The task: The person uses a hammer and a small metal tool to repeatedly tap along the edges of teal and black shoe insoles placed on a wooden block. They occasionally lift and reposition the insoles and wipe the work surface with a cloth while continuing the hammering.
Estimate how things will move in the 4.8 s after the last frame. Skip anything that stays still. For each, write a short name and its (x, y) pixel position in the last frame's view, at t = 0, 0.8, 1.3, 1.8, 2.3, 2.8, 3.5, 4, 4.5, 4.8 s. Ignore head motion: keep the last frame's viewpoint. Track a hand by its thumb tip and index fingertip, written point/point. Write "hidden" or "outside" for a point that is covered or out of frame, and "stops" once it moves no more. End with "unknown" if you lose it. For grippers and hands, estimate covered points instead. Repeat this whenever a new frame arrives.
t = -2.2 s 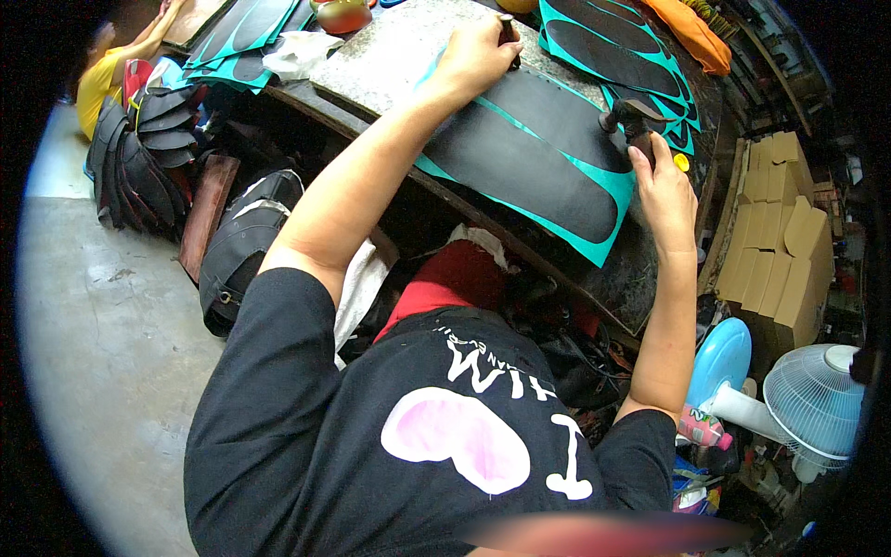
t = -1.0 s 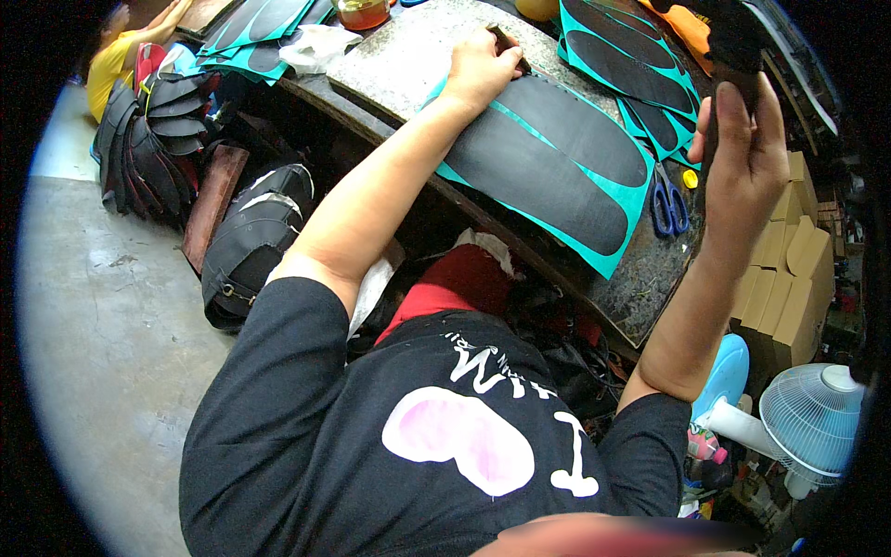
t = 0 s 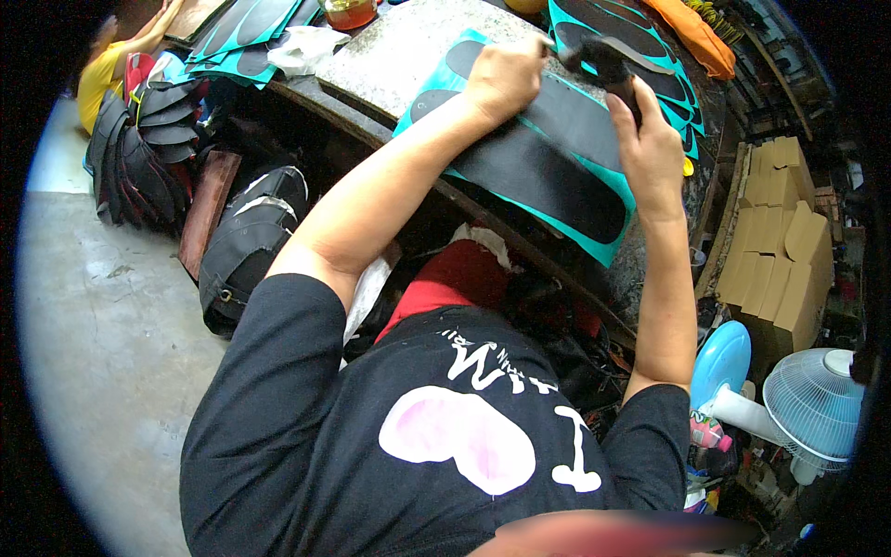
claw hammer: (614, 72) (669, 86) (749, 96) (705, 87) (651, 111) (691, 55) (740, 63) (727, 58) (707, 62) (635, 85)
small metal punch: (540, 50) (530, 47) (542, 53) (544, 52) (515, 22) (505, 41) (526, 45) (529, 47) (539, 49) (559, 55)
left hand: (536, 53)/(531, 47) (540, 50)/(539, 52) (553, 61)/(548, 55) (553, 57)/(549, 55) (527, 23)/(526, 24) (518, 45)/(508, 42) (541, 52)/(535, 43) (544, 52)/(535, 46) (554, 57)/(546, 52) (562, 62)/(555, 55)
right hand: (615, 93)/(633, 78) (666, 114)/(679, 98) (719, 125)/(734, 101) (694, 124)/(710, 102) (649, 138)/(662, 125) (681, 100)/(686, 77) (689, 92)/(708, 66) (700, 101)/(710, 78) (692, 102)/(700, 86) (632, 107)/(647, 93)

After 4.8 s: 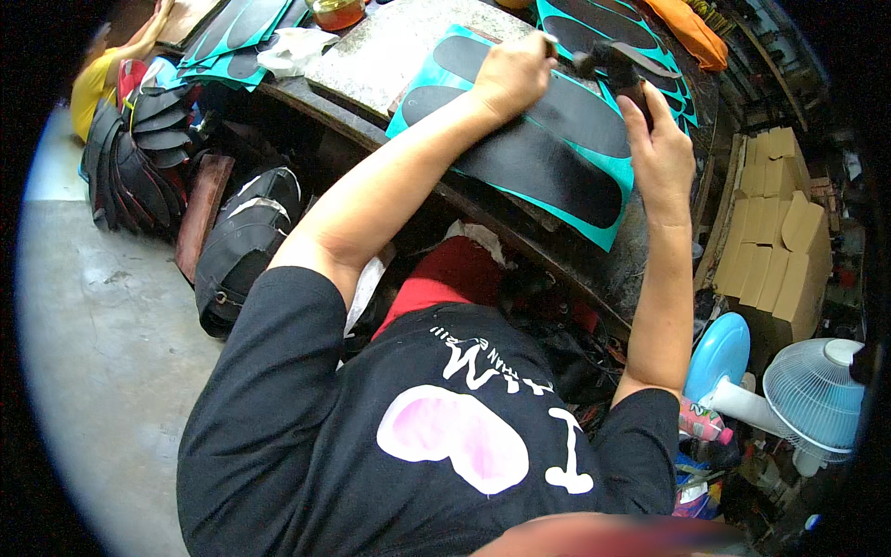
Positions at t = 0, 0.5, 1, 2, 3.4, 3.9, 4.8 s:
claw hammer: (624, 75) (633, 58) (632, 64) (609, 72) (621, 45) (661, 60) (628, 178)
small metal punch: (547, 49) (494, 35) (499, 35) (551, 52) (542, 47) (510, 37) (463, 12)
left hand: (551, 55)/(543, 49) (509, 39)/(502, 40) (519, 41)/(516, 40) (549, 59)/(540, 45) (544, 63)/(536, 46) (524, 41)/(515, 38) (473, 8)/(462, 11)
right hand: (622, 97)/(636, 84) (636, 88)/(648, 68) (629, 91)/(642, 74) (610, 91)/(629, 73) (613, 82)/(630, 61) (658, 89)/(670, 71) (628, 201)/(624, 193)

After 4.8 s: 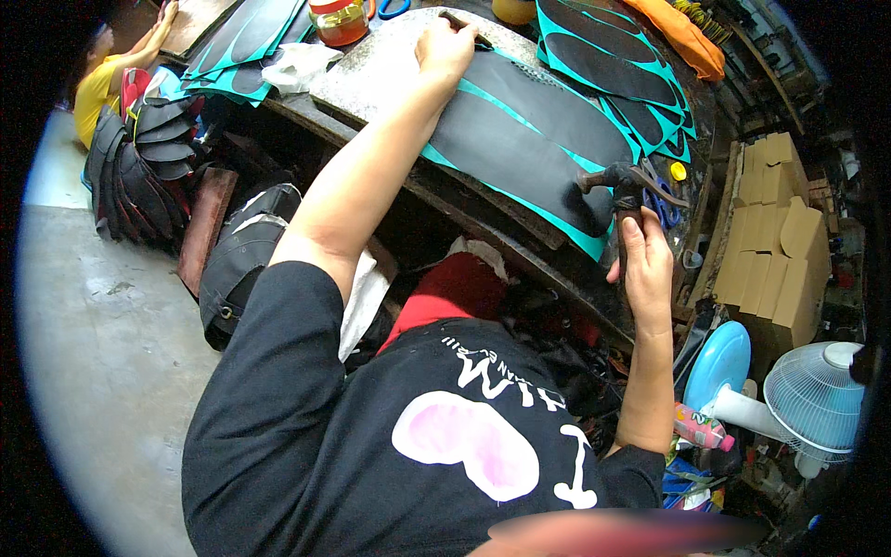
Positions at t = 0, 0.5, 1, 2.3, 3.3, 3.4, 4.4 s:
claw hammer: (628, 195) (627, 175) (619, 149) (658, 137) (662, 164) (672, 167) (642, 177)
small metal punch: (465, 29) (472, 51) (481, 80) (504, 90) (520, 102) (524, 105) (502, 83)
teal sheet with two black insoles: (526, 139) (515, 125) (519, 143) stops
left hand: (475, 25)/(464, 28) outside (494, 82)/(491, 80) (518, 94)/(513, 89) (535, 104)/(529, 99) (536, 107)/(530, 100) (524, 90)/(517, 85)
right hand: (629, 218)/(625, 209) (632, 202)/(624, 194) (621, 173)/(628, 153) (650, 178)/(667, 154) (653, 189)/(668, 176) (661, 194)/(674, 179) (637, 205)/(652, 193)

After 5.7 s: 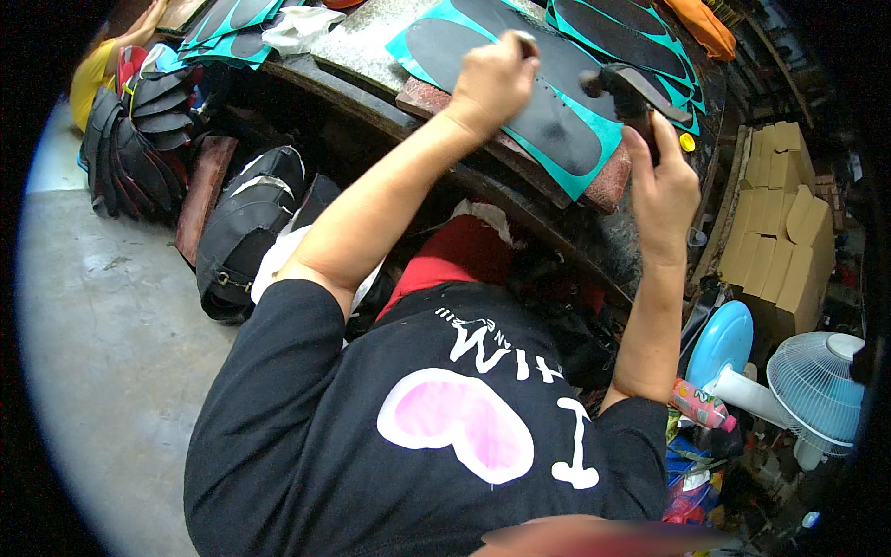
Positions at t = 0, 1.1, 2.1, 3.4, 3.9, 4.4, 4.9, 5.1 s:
claw hammer: (632, 103) (655, 118) (656, 139) (628, 114) (656, 123) (750, 157) (628, 158) (663, 132)
small metal punch: (526, 47) (547, 64) (570, 81) (561, 79) (568, 80) (525, 63) (519, 47) (518, 40)
left hand: (541, 64)/(535, 56) (557, 78)/(551, 71) (569, 92)/(564, 82) (554, 85)/(548, 72) (560, 90)/(555, 76) (539, 67)/(535, 64) (535, 50)/(528, 46) (536, 46)/(530, 42)
right hand: (627, 127)/(646, 113) (642, 143)/(661, 129) (645, 170)/(662, 157) (628, 138)/(650, 121) (641, 151)/(665, 130) (713, 180)/(733, 149) (636, 169)/(611, 170) (661, 148)/(651, 144)

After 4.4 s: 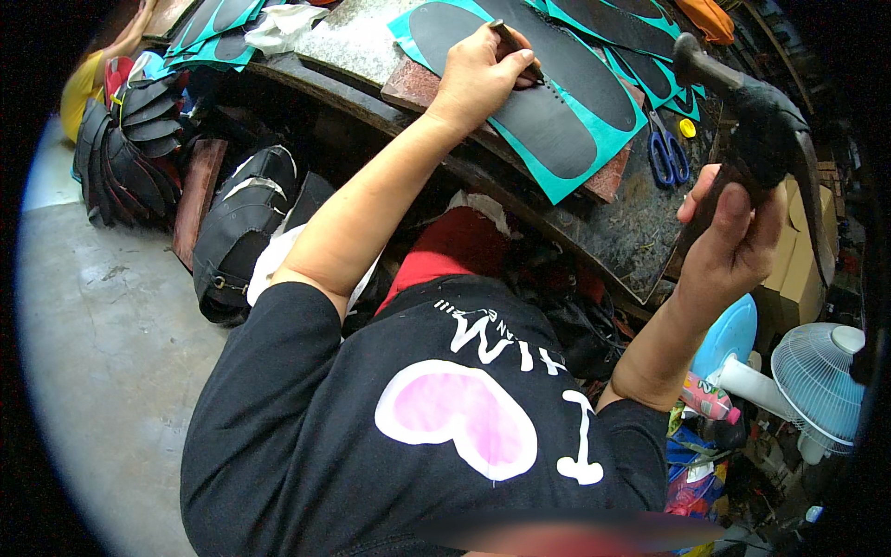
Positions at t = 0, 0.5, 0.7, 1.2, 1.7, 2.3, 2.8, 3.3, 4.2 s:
claw hammer: (755, 146) (626, 146) (661, 118) (646, 123) (682, 101) (639, 93) (631, 82) (630, 83) (639, 97)
small metal punch: (515, 50) (508, 33) (507, 27) (512, 49) (557, 63) (483, 33) (499, 33) (543, 53) (494, 36)
teal sheet with two black insoles: (529, 86) (532, 76) (508, 67) stops
left hand: (530, 53)/(526, 50) (525, 36)/(518, 32) (525, 31)/(520, 28) (529, 50)/(524, 45) (557, 74)/(548, 58) (502, 39)/(495, 36) (518, 40)/(511, 33) (539, 62)/(531, 48) (509, 41)/(501, 38)
right hand: (716, 171)/(737, 137) (634, 158)/(608, 158) (660, 135)/(650, 130) (644, 149)/(651, 134) (670, 136)/(685, 109) (639, 127)/(653, 106) (625, 105)/(643, 87) (624, 110)/(643, 94) (638, 126)/(653, 111)

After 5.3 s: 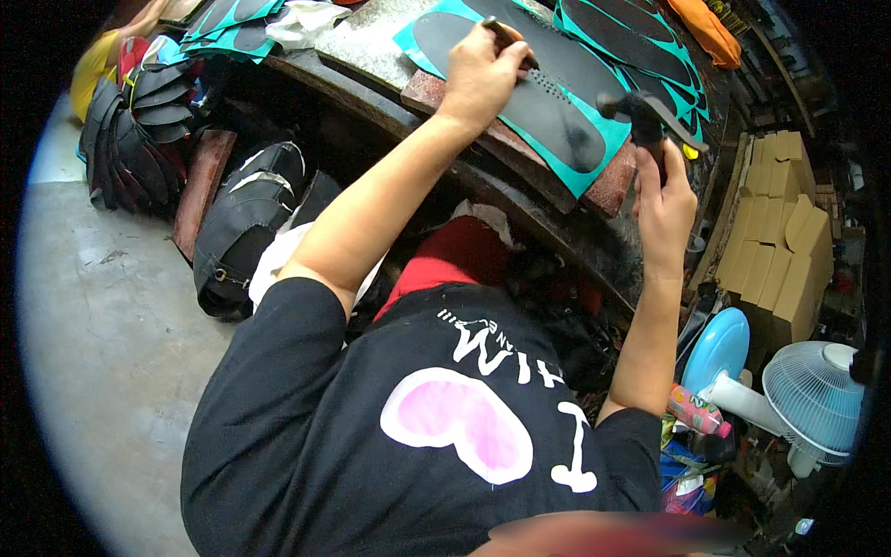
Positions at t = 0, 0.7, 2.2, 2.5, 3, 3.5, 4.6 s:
claw hammer: (646, 125) (628, 106) (641, 224) (642, 223) (642, 219) (643, 224) (597, 128)
small metal punch: (508, 42) (566, 77) outside hidden hidden hidden (542, 47)
teal sheet with two black insoles: (529, 86) (529, 86) (529, 86) (529, 86) outside outside outside
crumpled white cloth: (305, 24) (305, 24) (305, 24) (305, 24) (305, 24) (305, 24) (541, 67)
left hand: (536, 52)/(532, 49) (559, 87)/(556, 71) outside outside outside outside (536, 53)/(545, 42)
right hand: (635, 148)/(650, 138) (652, 137)/(666, 122) (639, 252)/(651, 212) (641, 253)/(653, 211) (641, 252)/(653, 212) (643, 251)/(653, 211) (609, 146)/(617, 111)

